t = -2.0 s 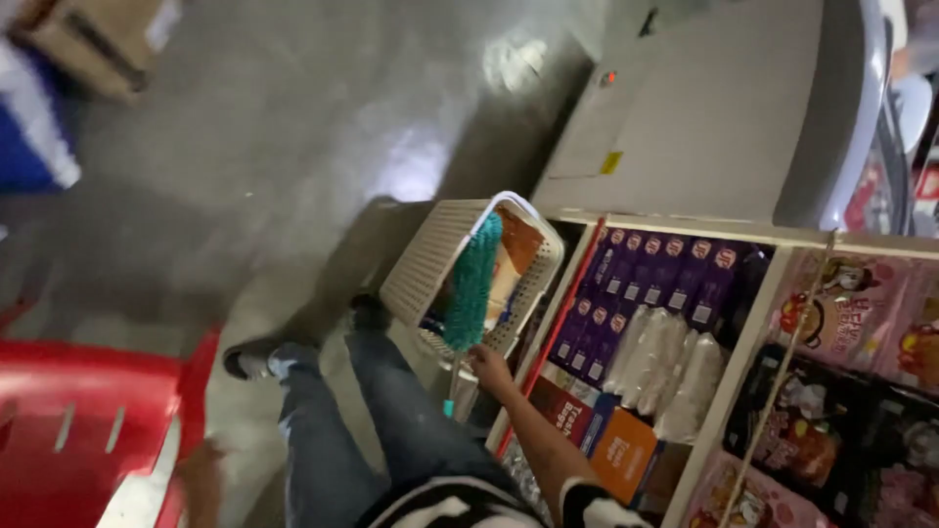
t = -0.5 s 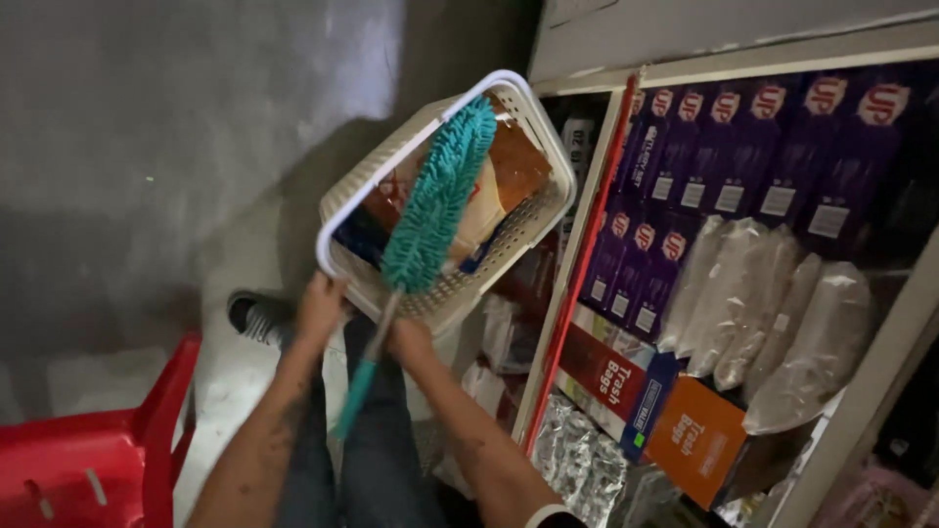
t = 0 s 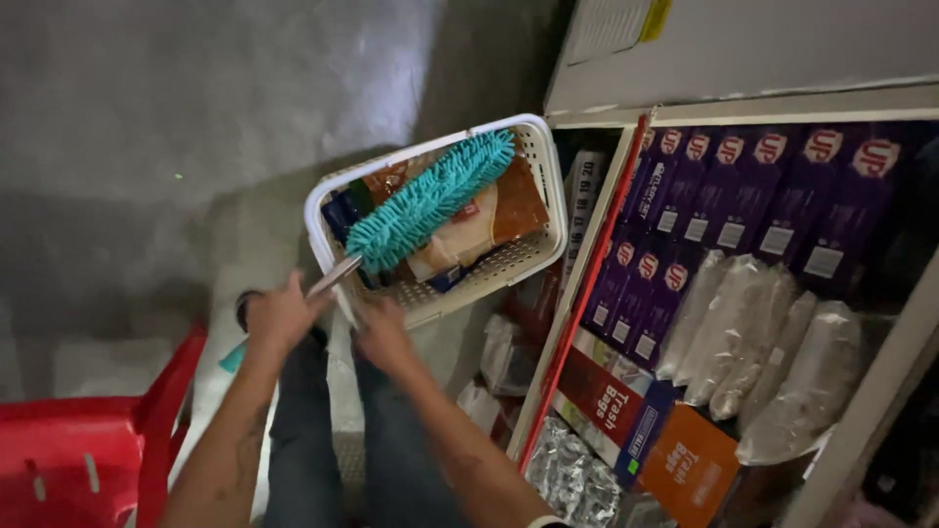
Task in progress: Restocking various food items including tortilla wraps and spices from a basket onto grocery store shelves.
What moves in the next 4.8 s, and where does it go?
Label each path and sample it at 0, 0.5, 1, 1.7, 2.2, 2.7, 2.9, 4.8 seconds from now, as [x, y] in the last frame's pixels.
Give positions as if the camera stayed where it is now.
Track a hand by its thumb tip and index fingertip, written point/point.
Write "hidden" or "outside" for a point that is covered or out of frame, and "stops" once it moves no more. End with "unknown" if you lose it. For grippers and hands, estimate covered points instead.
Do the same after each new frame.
white plastic basket: [437, 220] [444, 239] [448, 243] [455, 245] [445, 236] [296, 249] outside outside
teal microfiber duster: [408, 217] [367, 309] [389, 294] [348, 209] [328, 260] outside hidden hidden
left hand: [331, 291]/[299, 279] [342, 446]/[344, 454] [389, 314]/[336, 304] [363, 241]/[309, 207] [361, 242]/[298, 221] [78, 456]/outside outside [126, 349]/[116, 313]
right hand: [364, 328]/[363, 297] [487, 289]/[489, 274] [546, 229]/[566, 218] [557, 281]/[576, 271] unknown

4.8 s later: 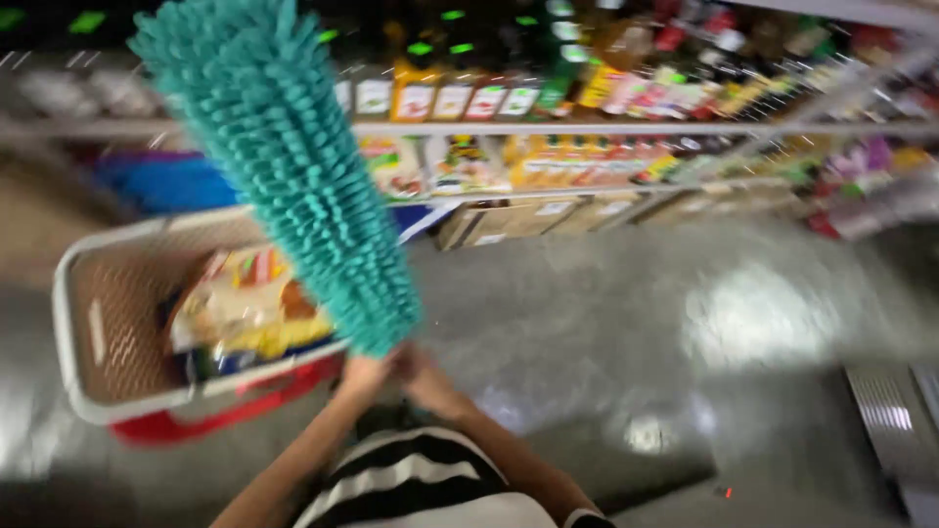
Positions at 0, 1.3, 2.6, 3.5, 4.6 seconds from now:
teal microfiber duster: [308, 205] [330, 316] [315, 283] [276, 335] [192, 319]
brown Mission tortilla wraps pack: [249, 293] [225, 301] [237, 340] [239, 342] outside
left hand: [387, 339]/[390, 330] [269, 342]/[273, 344] [236, 366]/[233, 357] [228, 360]/[227, 360] outside
right hand: [388, 383]/[385, 367] [414, 353]/[407, 327] [394, 324]/[390, 300] [388, 356]/[379, 331] [257, 353]/[245, 342]

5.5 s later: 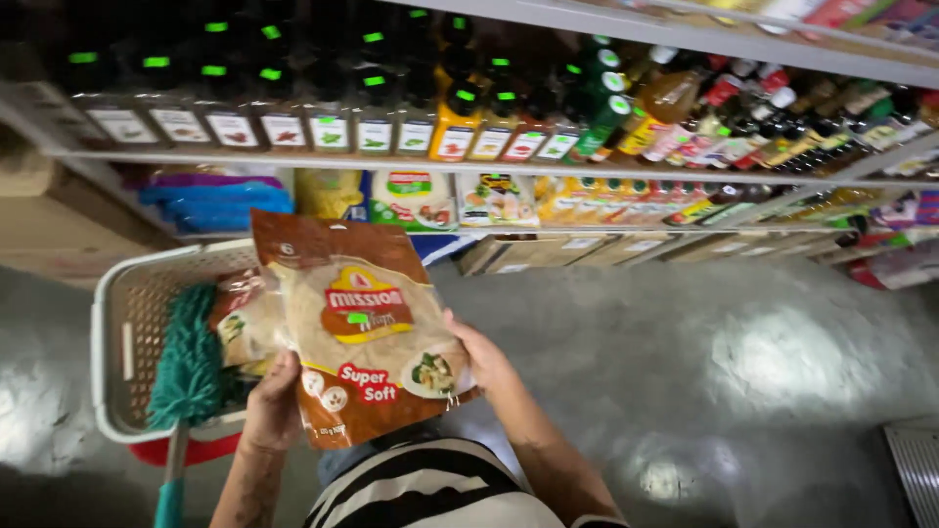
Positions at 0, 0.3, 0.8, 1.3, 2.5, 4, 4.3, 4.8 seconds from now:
teal microfiber duster: [185, 381] [185, 381] [185, 381] [185, 381] [185, 381] [185, 381] [185, 381] [147, 406]
brown Mission tortilla wraps pack: [364, 326] [448, 317] [485, 338] [474, 285] [407, 203] [377, 205] stops
left hand: [286, 355]/[306, 338] [407, 363]/[413, 362] [445, 360]/[443, 363] [440, 330]/[438, 318] [372, 220]/[366, 221] [381, 349]/[374, 342] [280, 371]/[279, 374] [281, 349]/[287, 349]
right hand: [446, 316]/[424, 317] [504, 339]/[498, 322] [528, 355]/[522, 342] [515, 333]/[514, 310] [453, 225]/[452, 210] [401, 318]/[395, 310] [265, 377]/[257, 373] [81, 489]/[94, 461]

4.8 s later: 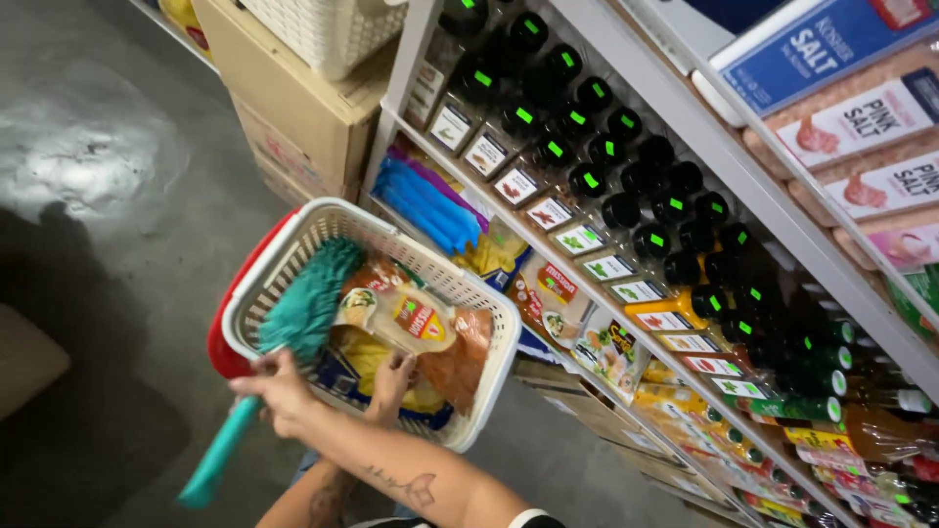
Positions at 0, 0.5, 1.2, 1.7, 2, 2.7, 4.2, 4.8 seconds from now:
teal microfiber duster: [293, 326] [388, 309] [442, 329] [436, 348] [404, 354] [374, 363] [454, 304] [464, 324]
brown Mission tortilla wraps pack: [414, 330] [390, 352] [390, 313] [356, 321] [332, 356] [352, 370] [357, 331] [556, 460]
left hand: [411, 357]/[413, 360] [344, 336]/[346, 337] [404, 319]/[372, 312] [374, 365]/[370, 371] [342, 395]/[339, 397] [328, 383]/[337, 393] [309, 359]/[331, 354] [530, 462]/[534, 464]
right hand: [237, 379]/[250, 355] [445, 407]/[438, 350] [485, 456]/[498, 427] [489, 463]/[486, 426] [471, 461]/[462, 429] [450, 459]/[441, 423] [478, 340]/[482, 312] outside/[661, 491]

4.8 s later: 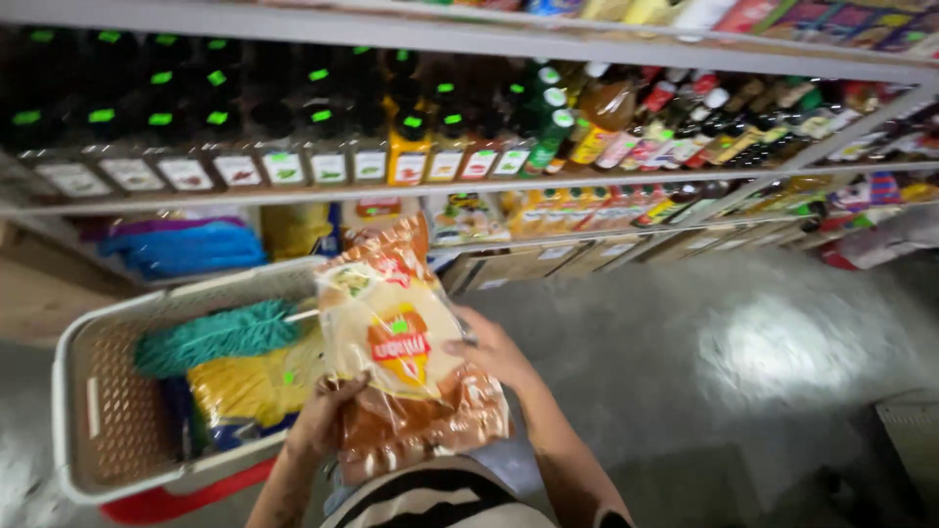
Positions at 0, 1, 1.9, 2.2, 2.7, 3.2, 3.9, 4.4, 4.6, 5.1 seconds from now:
brown Mission tortilla wraps pack: [403, 349] [505, 304] [526, 323] [536, 342] [519, 358] [460, 285] [388, 239] [389, 248] [363, 238] [363, 238]
left hand: [355, 375]/[368, 372] [458, 292]/[463, 278] [517, 334]/[520, 330] [511, 326]/[516, 322] [492, 370]/[497, 365] [430, 308]/[429, 301] [353, 248]/[347, 252] [366, 263]/[352, 270] [415, 313]/[410, 318] [219, 414]/[204, 418]
right hand: [448, 342]/[448, 305] [581, 291]/[575, 281] [573, 396]/[583, 384] [597, 355]/[589, 342] [564, 369]/[555, 357] [494, 302]/[491, 290] [428, 239]/[429, 234] [431, 246]/[433, 238] [418, 267]/[410, 270] [327, 333]/[315, 315]

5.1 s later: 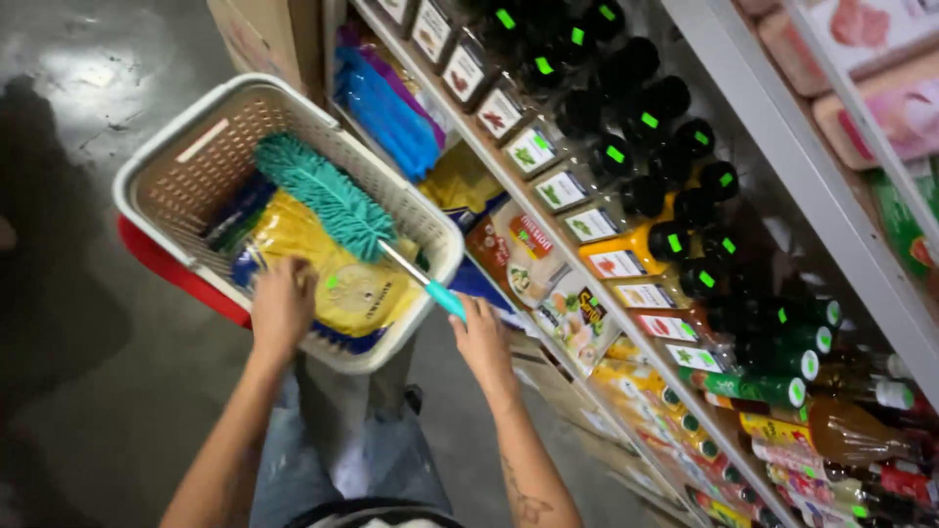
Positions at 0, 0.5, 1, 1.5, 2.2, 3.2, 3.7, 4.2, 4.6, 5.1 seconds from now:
teal microfiber duster: [346, 216] [346, 216] [346, 216] [341, 197] [293, 181] [293, 181] [293, 181] [293, 181] [293, 181] [333, 221]
yellow and blue Kohaku bag: [326, 276] [331, 277] [327, 272] [172, 166] [337, 271] [367, 285] [322, 292] [343, 270] [348, 241] [316, 285]
left hand: [318, 277]/[306, 266] [295, 256]/[271, 259] [326, 298]/[306, 309] [170, 190]/[154, 226] [276, 335]/[280, 351] [364, 252]/[371, 240] [300, 278]/[302, 258] [293, 300]/[316, 267] [311, 246]/[338, 238] [283, 241]/[317, 242]
right hand: [451, 318]/[459, 295] [351, 321]/[351, 309] [360, 348]/[360, 337] [407, 307]/[414, 292] [453, 309]/[410, 264] [416, 317]/[413, 300] [368, 320]/[372, 306] [389, 316]/[402, 298] [403, 298]/[412, 281] [409, 338]/[414, 319]

